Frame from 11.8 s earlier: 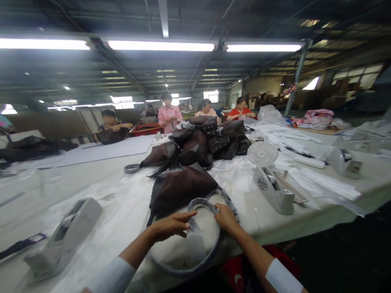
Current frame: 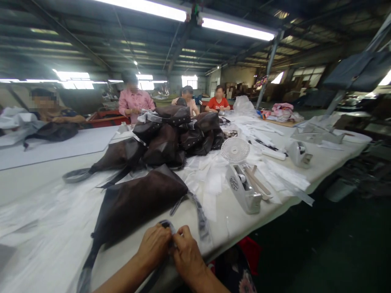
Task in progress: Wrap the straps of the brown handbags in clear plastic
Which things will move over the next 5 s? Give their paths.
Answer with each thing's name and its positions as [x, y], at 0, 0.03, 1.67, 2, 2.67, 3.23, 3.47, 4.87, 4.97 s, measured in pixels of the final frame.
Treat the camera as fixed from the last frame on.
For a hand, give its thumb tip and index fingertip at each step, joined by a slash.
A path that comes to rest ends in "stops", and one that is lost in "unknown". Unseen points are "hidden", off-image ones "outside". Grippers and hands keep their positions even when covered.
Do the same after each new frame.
brown handbag with plastic-wrapped strap: [141, 203] [142, 203] [74, 205] [78, 203] [146, 200] [144, 204] [144, 204] [145, 198] [145, 200]

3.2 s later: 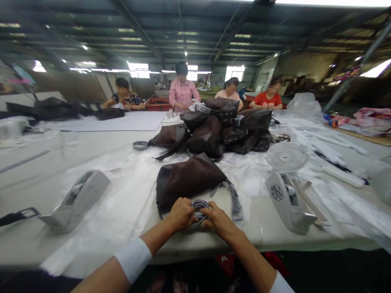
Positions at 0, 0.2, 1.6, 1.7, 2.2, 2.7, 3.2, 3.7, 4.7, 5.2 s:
left hand: [197, 219]/[192, 214] [200, 221]/[193, 218] [197, 210]/[204, 200] [206, 210]/[212, 201] [209, 205]/[210, 206] [204, 202]/[209, 205] [205, 209]/[211, 207] [203, 208]/[208, 206] [200, 209]/[206, 208] [201, 208]/[204, 209]
right hand: [203, 224]/[200, 215] [202, 222]/[203, 217] [212, 205]/[215, 201] [213, 205]/[215, 202] [239, 195]/[235, 196] [205, 207]/[205, 211] [208, 208]/[206, 202] [208, 214]/[211, 209] [186, 181]/[186, 169] [194, 176]/[194, 166]

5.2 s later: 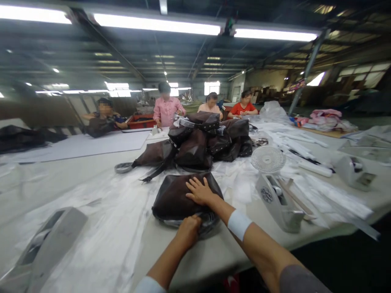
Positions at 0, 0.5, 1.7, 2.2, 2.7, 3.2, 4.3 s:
left hand: [197, 230]/[201, 230] [197, 230]/[201, 229] [197, 232]/[205, 229] [198, 227]/[204, 226] [200, 225]/[205, 223] [200, 224]/[204, 221] [203, 228]/[207, 224]
right hand: [186, 195]/[185, 183] [209, 233]/[208, 227] [209, 238]/[211, 225] [209, 235]/[210, 223] [289, 196]/[290, 203] [310, 218]/[318, 225] [250, 236]/[252, 245]

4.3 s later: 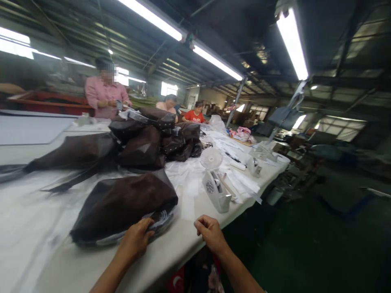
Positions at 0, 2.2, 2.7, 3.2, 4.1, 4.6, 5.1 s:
brown handbag with plastic-wrapped strap: [125, 208] hidden hidden [130, 202] [133, 204] [133, 202] [145, 195]
translucent white wrapping strip: hidden [242, 182] [235, 175] [232, 168] [173, 237] [166, 216] [170, 208]

